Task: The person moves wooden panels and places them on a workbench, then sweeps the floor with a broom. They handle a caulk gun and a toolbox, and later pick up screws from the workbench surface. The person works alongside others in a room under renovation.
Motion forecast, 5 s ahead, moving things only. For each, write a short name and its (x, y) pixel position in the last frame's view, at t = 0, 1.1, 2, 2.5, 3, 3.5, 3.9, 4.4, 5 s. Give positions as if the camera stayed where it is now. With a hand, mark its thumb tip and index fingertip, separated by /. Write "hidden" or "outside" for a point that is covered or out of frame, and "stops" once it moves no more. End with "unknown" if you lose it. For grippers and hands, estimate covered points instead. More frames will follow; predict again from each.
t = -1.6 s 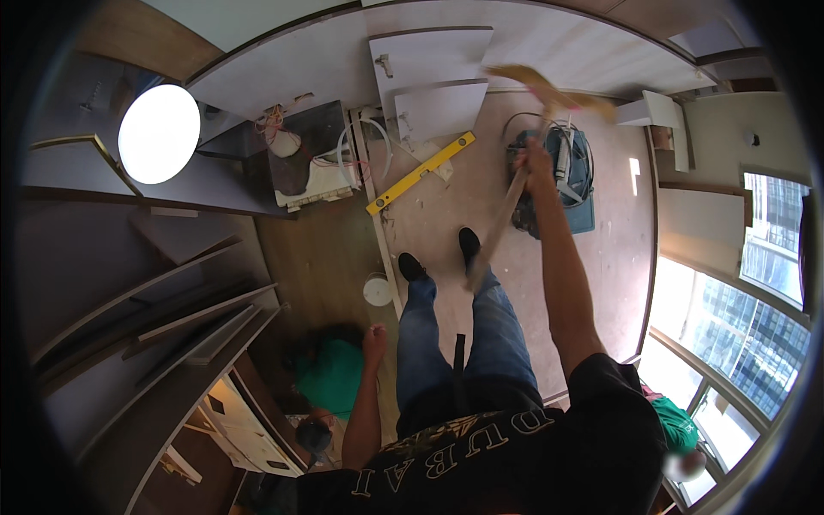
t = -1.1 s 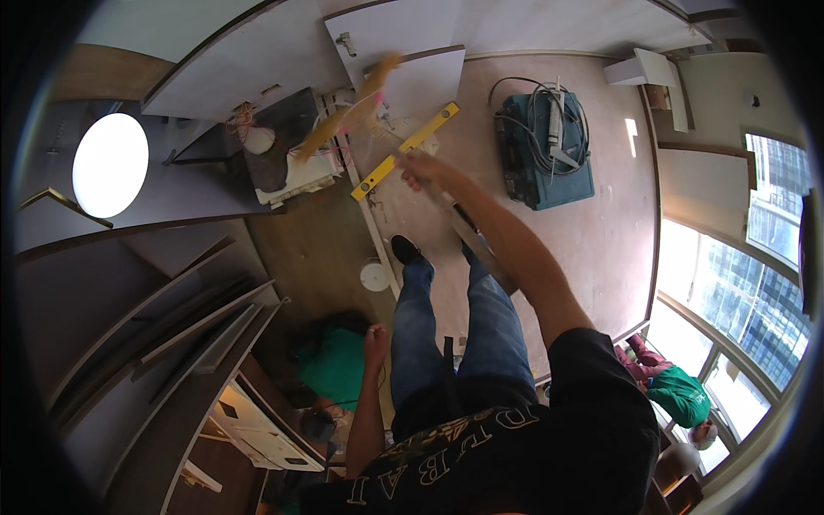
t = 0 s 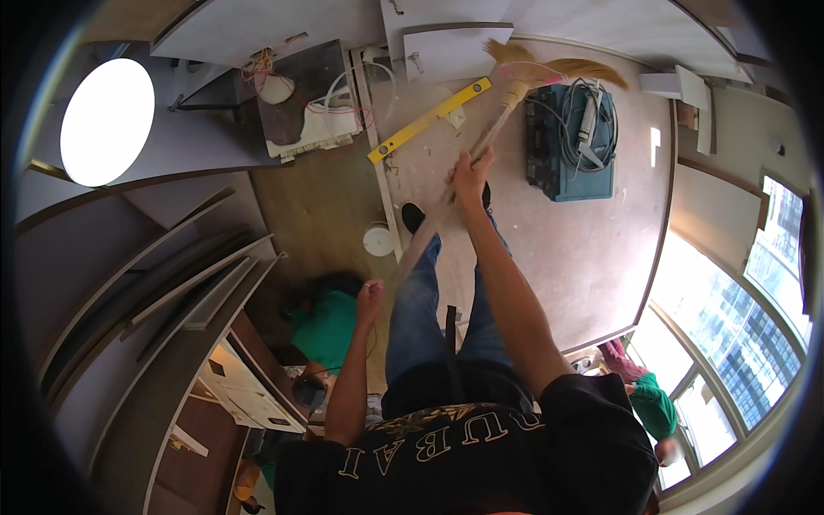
straw broom with wooden handle: (491, 136) (435, 126) (432, 70) (487, 94) (458, 98) (501, 122) (502, 188) (372, 226) (359, 180)
left hand: (379, 285)/(381, 283) (381, 274)/(383, 274) (380, 253)/(382, 253) (353, 255)/(358, 253) (349, 258)/(351, 259) (353, 259)/(356, 257) (383, 248)/(387, 246) (364, 287)/(367, 287) (381, 297)/(386, 296)
right hand: (458, 157)/(471, 151) (427, 144)/(434, 141) (439, 151)/(457, 124) (470, 166)/(496, 140) (450, 159)/(468, 136) (496, 164)/(504, 149) (507, 228)/(510, 212) (425, 269)/(421, 249) (375, 195)/(372, 183)

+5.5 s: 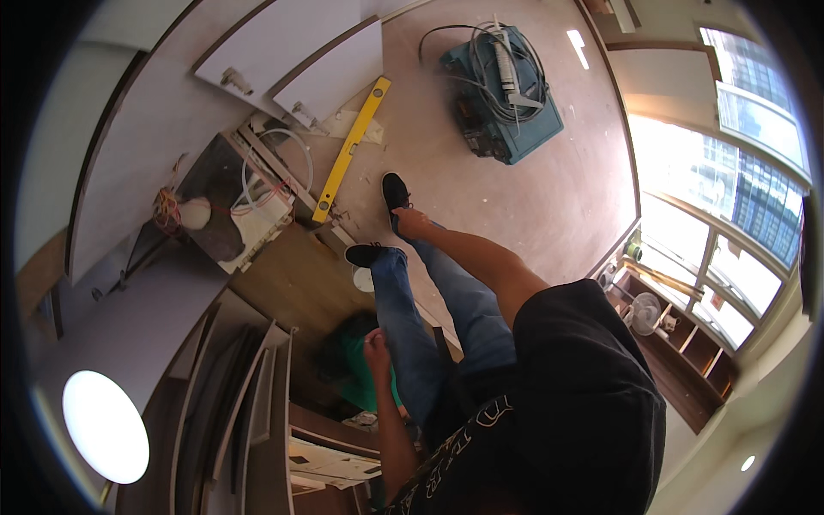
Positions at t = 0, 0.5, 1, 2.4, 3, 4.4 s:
caulk gun with white cartridge: (506, 71) (506, 71) (506, 71) (540, 90) (529, 243) (446, 330)
left hand: (378, 335)/(379, 331) (379, 283)/(380, 279) (423, 196)/(421, 191) (470, 140)/(469, 140) (593, 243)/(593, 248) (637, 426)/(631, 427)
right hand: (402, 224)/(395, 212) (478, 266)/(475, 256) (481, 190)/(480, 182) (538, 95)/(525, 112) (516, 251)/(506, 259) (434, 323)/(420, 331)

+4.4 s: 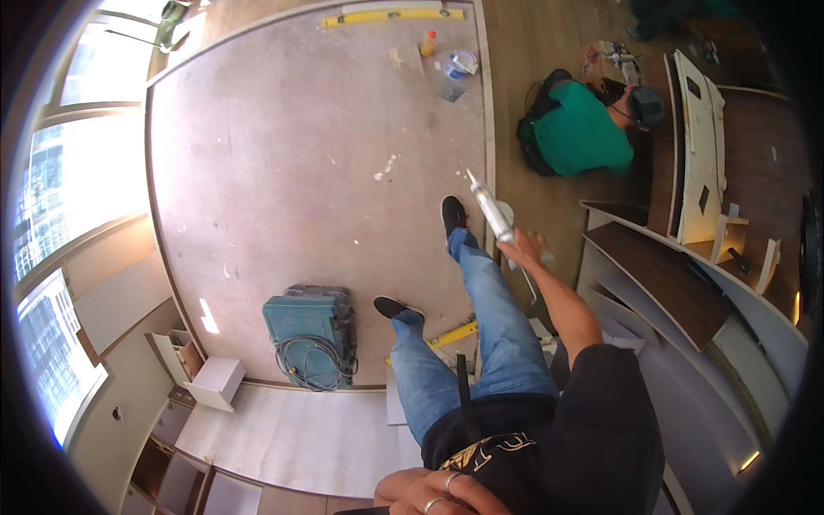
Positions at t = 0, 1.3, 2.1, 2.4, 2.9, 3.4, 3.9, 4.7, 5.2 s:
caulk gun with white cartridge: (497, 221) (468, 122) stops
coiled grey cable: (310, 362) (310, 362) (310, 362) (308, 361) (299, 394) (316, 428) (345, 426) (555, 355) (525, 363)
left hand: outside (521, 261)/(517, 250) (397, 393)/(393, 391) (396, 395)/(392, 393) (392, 401)/(388, 398) (397, 412)/(398, 408) (405, 422)/(407, 417) (374, 375)/(374, 368) (348, 366)/(349, 359)
right hand: (500, 246)/(515, 237) (484, 158)/(488, 142) (340, 331)/(325, 315) (323, 340)/(309, 322) (300, 396)/(299, 389) (336, 439)/(330, 434) (372, 427)/(362, 419) (552, 373)/(562, 353) (539, 379)/(549, 364)

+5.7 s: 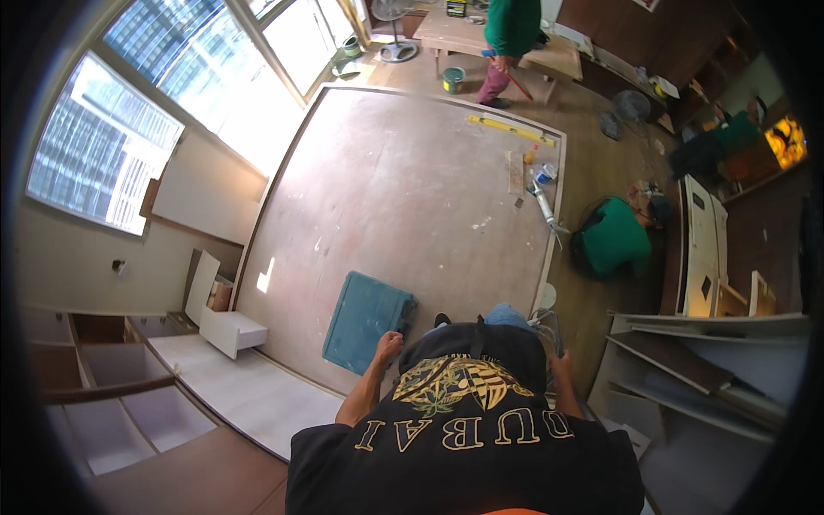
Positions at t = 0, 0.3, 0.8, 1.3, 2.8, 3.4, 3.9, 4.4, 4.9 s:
coiled grey cable: (547, 332) (547, 315) (530, 263) (511, 213) (341, 106) (262, 68) (288, 111) (326, 169) (349, 203)
left hand: (400, 337)/(402, 337) (400, 334)/(402, 334) (405, 281)/(409, 282) (388, 279)/(390, 281) (279, 183)/(284, 186) (241, 200)/(244, 202) (250, 117)/(254, 120) (298, 122)/(300, 124) (335, 113)/(338, 116)
right hand: (552, 356)/(560, 349) (550, 339)/(558, 330) (542, 285)/(545, 278) (533, 228)/(533, 230) (368, 108)/(372, 110) (280, 76)/(284, 74) (290, 125)/(297, 123) (324, 179)/(335, 186) (335, 213)/(335, 216)

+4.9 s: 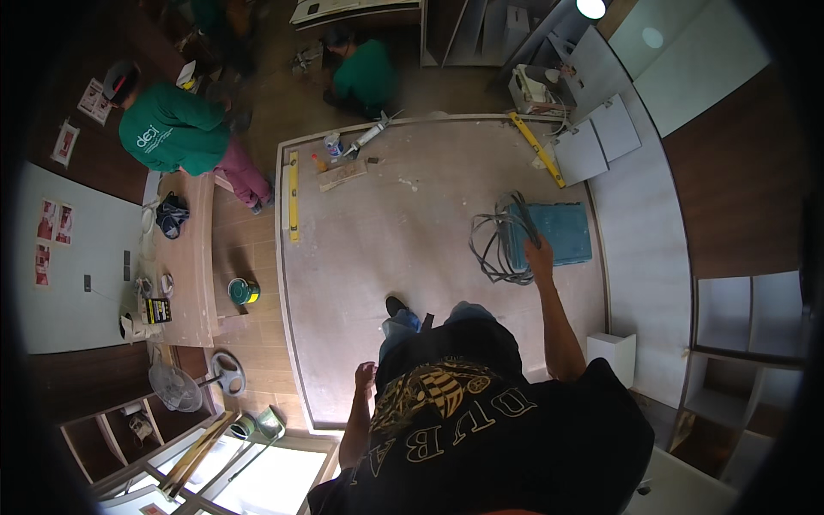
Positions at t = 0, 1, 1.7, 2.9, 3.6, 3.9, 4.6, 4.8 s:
coiled grey cable: (505, 242) (499, 130) (524, 60) (495, 24) (476, 34) (470, 48) (468, 37) (469, 38)
left hand: (373, 362)/(373, 359) (357, 226)/(359, 228) (389, 121)/(391, 127) (420, 71)/(421, 75) (385, 105)/(385, 107) (401, 102)/(401, 107) (403, 54)/(400, 54) (413, 50)/(411, 49)
right hand: (529, 238)/(529, 241) (518, 131)/(518, 135) (545, 59)/(544, 61) (505, 19)/(506, 21) (487, 25)/(487, 27) (476, 44)/(476, 45) (471, 24)/(471, 25) (472, 21)/(471, 22)

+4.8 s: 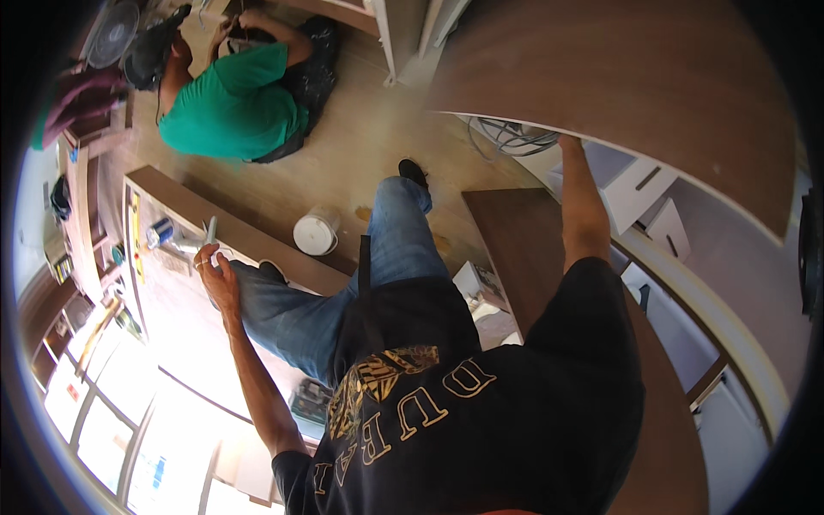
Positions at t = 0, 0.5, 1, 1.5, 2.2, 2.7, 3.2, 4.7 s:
coiled grey cable: (515, 135) (505, 129) (496, 124) (488, 119) hidden hidden hidden hidden
yellow spirit level: (393, 365) (393, 365) (393, 365) (393, 365) (393, 365) (393, 365) (394, 362) (172, 334)
left hand: (218, 256)/(215, 247) (238, 270)/(235, 261) (250, 269)/(246, 260) (309, 245)/(302, 233) (369, 306)/(371, 302) (427, 336)/(425, 337) (403, 331)/(410, 330) (198, 299)/(206, 310)
right hand: (568, 107)/(568, 102) (601, 105)/(604, 104) (614, 95)/(622, 96) (505, 168)/(510, 160) (292, 146)/(300, 141) (359, 159)/(361, 153) (327, 187)/(331, 181) (194, 322)/(191, 311)

